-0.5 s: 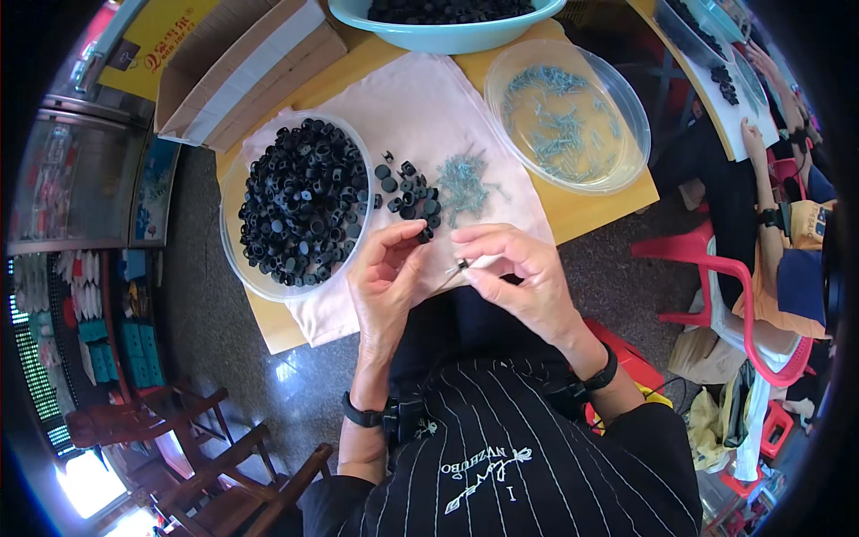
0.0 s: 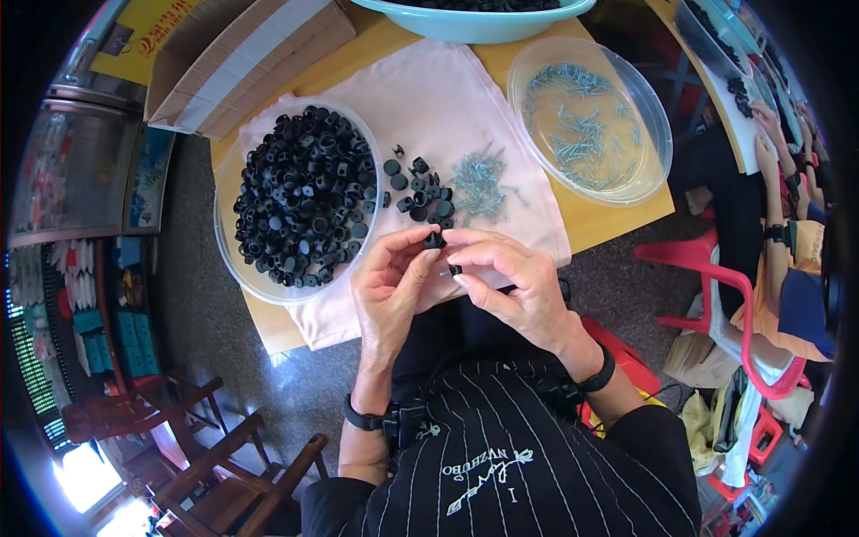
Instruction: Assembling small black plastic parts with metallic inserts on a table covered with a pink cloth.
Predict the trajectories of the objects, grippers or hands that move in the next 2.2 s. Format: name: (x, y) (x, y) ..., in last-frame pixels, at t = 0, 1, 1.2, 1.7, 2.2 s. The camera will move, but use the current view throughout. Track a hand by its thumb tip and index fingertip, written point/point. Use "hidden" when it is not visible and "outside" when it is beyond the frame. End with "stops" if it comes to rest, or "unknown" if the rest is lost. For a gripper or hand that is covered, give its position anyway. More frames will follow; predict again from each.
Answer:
black plastic cap housing: (435, 240) (424, 243) (433, 244) (510, 250) (520, 244)
black plastic plunger with metal spring: (455, 268) (464, 262) (483, 253) (540, 236) (549, 227)
left hand: (429, 254)/(425, 226) (427, 258)/(413, 233) (432, 262)/(419, 235) (503, 271)/(495, 235) (509, 263)/(503, 228)
right hand: (469, 281)/(460, 258) (475, 276)/(467, 255) (493, 269)/(482, 245) (557, 245)/(540, 220) (566, 238)/(546, 214)

